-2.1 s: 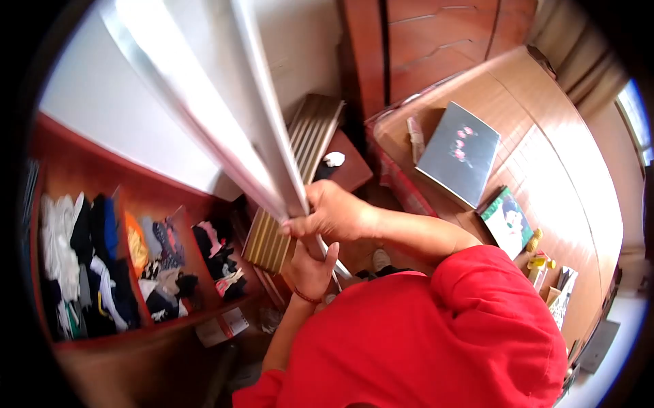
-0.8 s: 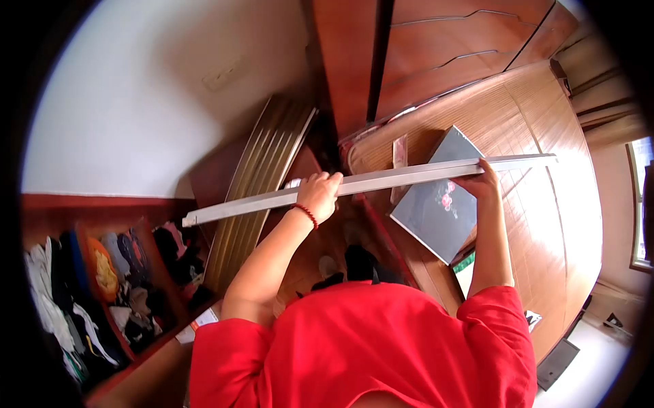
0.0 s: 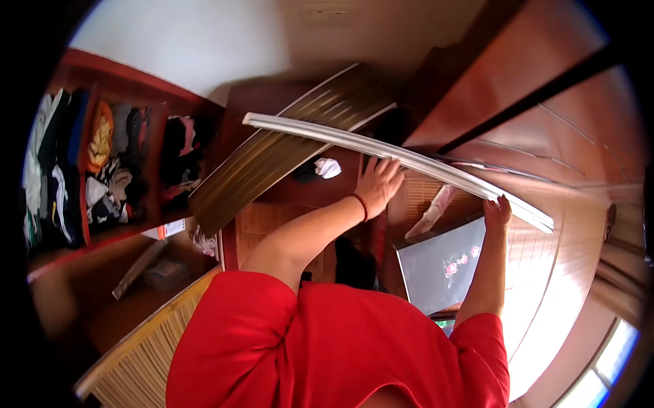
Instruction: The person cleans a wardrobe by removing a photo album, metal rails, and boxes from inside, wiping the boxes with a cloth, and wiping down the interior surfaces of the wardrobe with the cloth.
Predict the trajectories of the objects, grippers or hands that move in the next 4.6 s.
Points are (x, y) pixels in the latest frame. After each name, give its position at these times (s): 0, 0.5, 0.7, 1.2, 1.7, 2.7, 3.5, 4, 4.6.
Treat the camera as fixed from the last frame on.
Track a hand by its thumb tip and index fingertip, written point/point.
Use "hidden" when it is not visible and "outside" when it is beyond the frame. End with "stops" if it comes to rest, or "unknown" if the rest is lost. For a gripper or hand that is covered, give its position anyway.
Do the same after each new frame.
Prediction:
long silver metal rails: (409, 159) (378, 151) stops
white and orange carton with handle: (166, 228) (166, 228) (166, 228) (166, 228) (166, 228) (166, 228) (157, 224) (167, 231) (170, 248)
left hand: (393, 188)/(400, 172) (277, 253)/(276, 247) (248, 280)/(247, 273) (213, 292)/(213, 289) (187, 256)/(190, 255) (154, 228)/(156, 230) (149, 227)/(155, 228) (158, 233)/(161, 236) (161, 252)/(166, 253)
right hand: (504, 196)/(500, 193) (349, 220)/(348, 214) (276, 261)/(275, 256) (223, 284)/(223, 283) (199, 259)/(199, 257) (160, 244)/(163, 239) (157, 227)/(162, 222) (167, 234)/(164, 230) (175, 243)/(174, 237)

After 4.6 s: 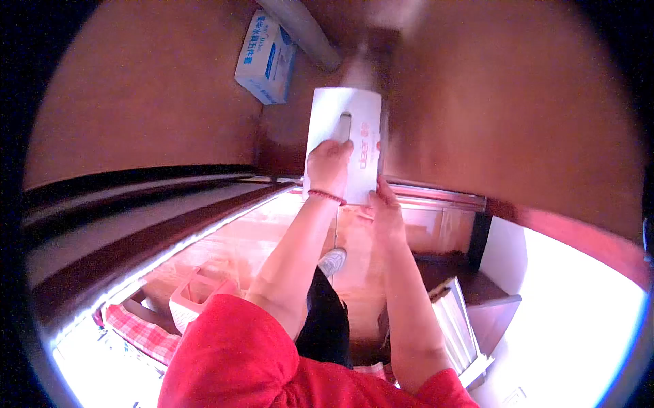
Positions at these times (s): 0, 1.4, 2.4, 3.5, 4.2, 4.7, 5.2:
white and orange carton with handle: (344, 141) outside (348, 336) (340, 358) stops
grey-pink cloth: (339, 162) (339, 162) (339, 162) (341, 155) (332, 306) (338, 314) (343, 329)
left hand: (348, 144)/(345, 155) outside (328, 335)/(331, 334) (338, 173)/(340, 158) (336, 307)/(342, 302) (326, 301)/(337, 312) (328, 320)/(340, 327)
right hand: (370, 195)/(376, 178) outside (322, 326)/(327, 326) (331, 215)/(339, 210) (324, 311)/(325, 306) (312, 306)/(325, 316) (305, 313)/(321, 323)

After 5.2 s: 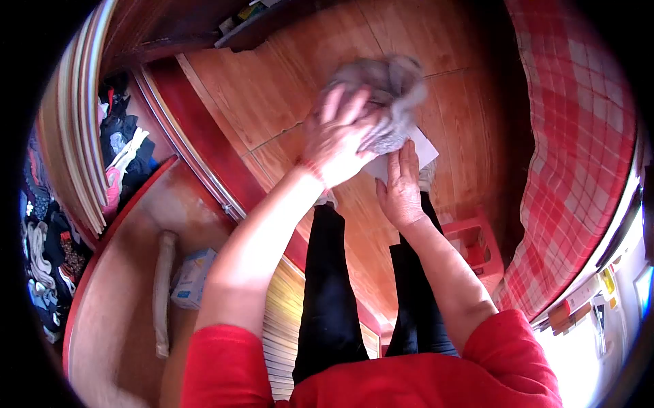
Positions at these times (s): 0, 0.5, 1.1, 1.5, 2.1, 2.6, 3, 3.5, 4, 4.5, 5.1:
grey-pink cloth: (378, 100) (313, 92) (374, 180) (363, 92) (434, 154) (387, 120) (404, 136) (374, 163) (408, 220) (325, 219) (313, 133)
left hand: (365, 147)/(372, 112) (308, 112)/(301, 88) (380, 208)/(378, 185) (367, 131)/(360, 100) (438, 197)/(441, 160) (357, 146)/(345, 109) (361, 150)/(342, 108) (339, 143)/(342, 111) (324, 147)/(328, 124) (325, 190)/(323, 170) (278, 122)/(276, 112)
right hand: (382, 177)/(397, 140) (399, 180)/(398, 143) (403, 179)/(397, 144) (408, 182)/(399, 149) (449, 171)/(431, 156) (375, 146)/(375, 115) (402, 173)/(400, 149) (366, 185)/(363, 166) (410, 220)/(415, 207) (389, 164)/(395, 151) (392, 146)/(383, 134)

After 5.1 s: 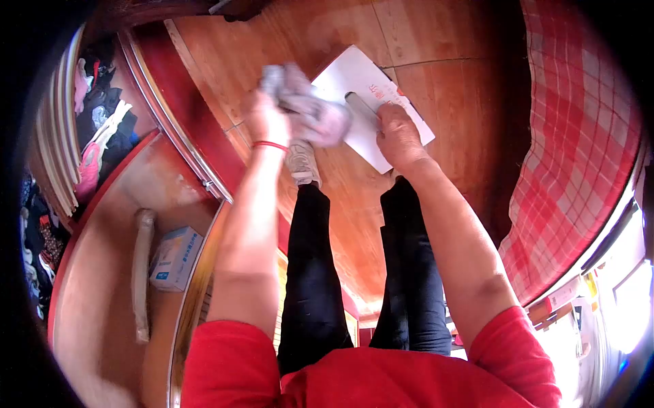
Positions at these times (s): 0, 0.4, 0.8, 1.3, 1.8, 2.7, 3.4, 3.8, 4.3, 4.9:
white and orange carton with handle: (368, 107) (368, 107) (368, 107) (369, 110) (390, 152) (487, 319) (494, 185) (473, 164) stops
grey-pink cloth: (305, 107) (252, 103) (336, 63) (321, 130) (343, 221) (377, 125) (348, 229) (367, 225) (366, 239) (244, 204)
left hand: (267, 95)/(266, 84) (288, 102)/(280, 76) (350, 77)/(359, 57) (314, 124)/(300, 110) (329, 216)/(330, 207) (348, 162)/(367, 162) (338, 224)/(345, 220) (356, 218)/(365, 210) (343, 245)/(358, 226) (226, 184)/(234, 181)
right hand: (386, 127)/(378, 114) (387, 127)/(381, 117) (380, 129)/(377, 123) (375, 132)/(373, 128) (390, 180)/(397, 179) (482, 368)/(487, 370) (495, 197)/(493, 200) (485, 190)/(485, 190) (384, 201)/(367, 195) (238, 196)/(239, 189)

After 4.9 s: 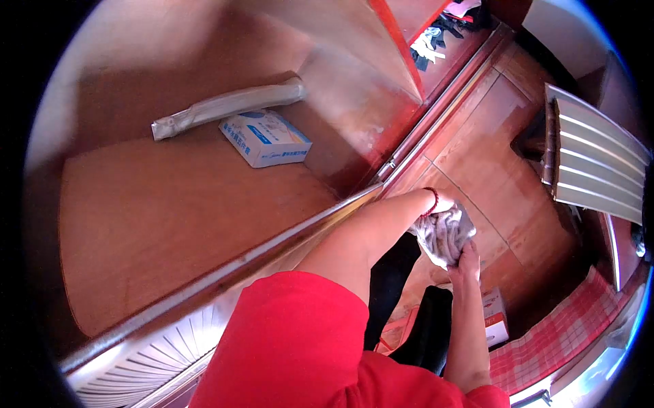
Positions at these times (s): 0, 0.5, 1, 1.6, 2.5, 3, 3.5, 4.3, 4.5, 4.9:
grey-pink cloth: (445, 235) (430, 202) (398, 175) (354, 138) (280, 74) (292, 88) (306, 102) (373, 152) (392, 167) (427, 199)
long plastic-wrapped metal bracket: (227, 105) (227, 105) (227, 105) (227, 105) (211, 105) (218, 104) (290, 79) (348, 155) (347, 158) (339, 163)
left hand: (449, 213)/(446, 214) (421, 178)/(423, 172) (391, 160)/(390, 161) (264, 117)/(264, 121) (200, 94)/(198, 99) (217, 96)/(214, 96) (257, 86)/(270, 74) (323, 145)/(335, 134) (337, 148)/(333, 138) (335, 157)/(340, 144)
right hand: (464, 237)/(458, 230) (451, 198)/(446, 193) (416, 152)/(411, 151) (362, 121)/(367, 120) (280, 64)/(283, 59) (294, 77)/(295, 65) (307, 86)/(294, 43) (376, 211)/(364, 151) (368, 206)/(369, 151) (369, 205)/(382, 170)

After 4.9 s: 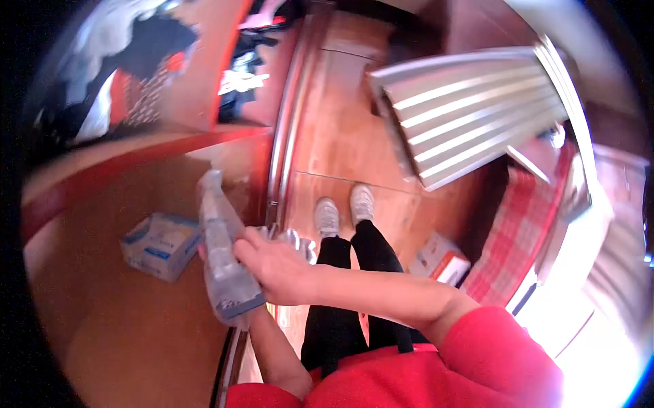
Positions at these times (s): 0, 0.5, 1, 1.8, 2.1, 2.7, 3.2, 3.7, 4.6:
grey-pink cloth: (292, 245) (336, 284) (445, 322) (506, 356) (514, 344) (520, 332) (526, 346) (485, 301) (291, 246)
long plastic-wrapped metal bracket: (225, 250) (259, 271) (420, 313) (546, 325) (538, 321) (533, 309) stops
left hand: (216, 254)/(214, 238) (258, 286)/(249, 264) (439, 332)/(442, 307) (557, 345)/(562, 339) (550, 331)/(556, 322) (541, 315)/(548, 306) (535, 339)/(539, 336) (480, 286)/(475, 281) (270, 229)/(275, 225)
right hand: (257, 282)/(244, 254) (289, 327)/(283, 300) (441, 329)/(466, 290) (509, 354)/(516, 339) (518, 341)/(520, 336) (521, 333)/(523, 329) (525, 353)/(527, 340) (507, 305)/(504, 287) (303, 243)/(302, 222)

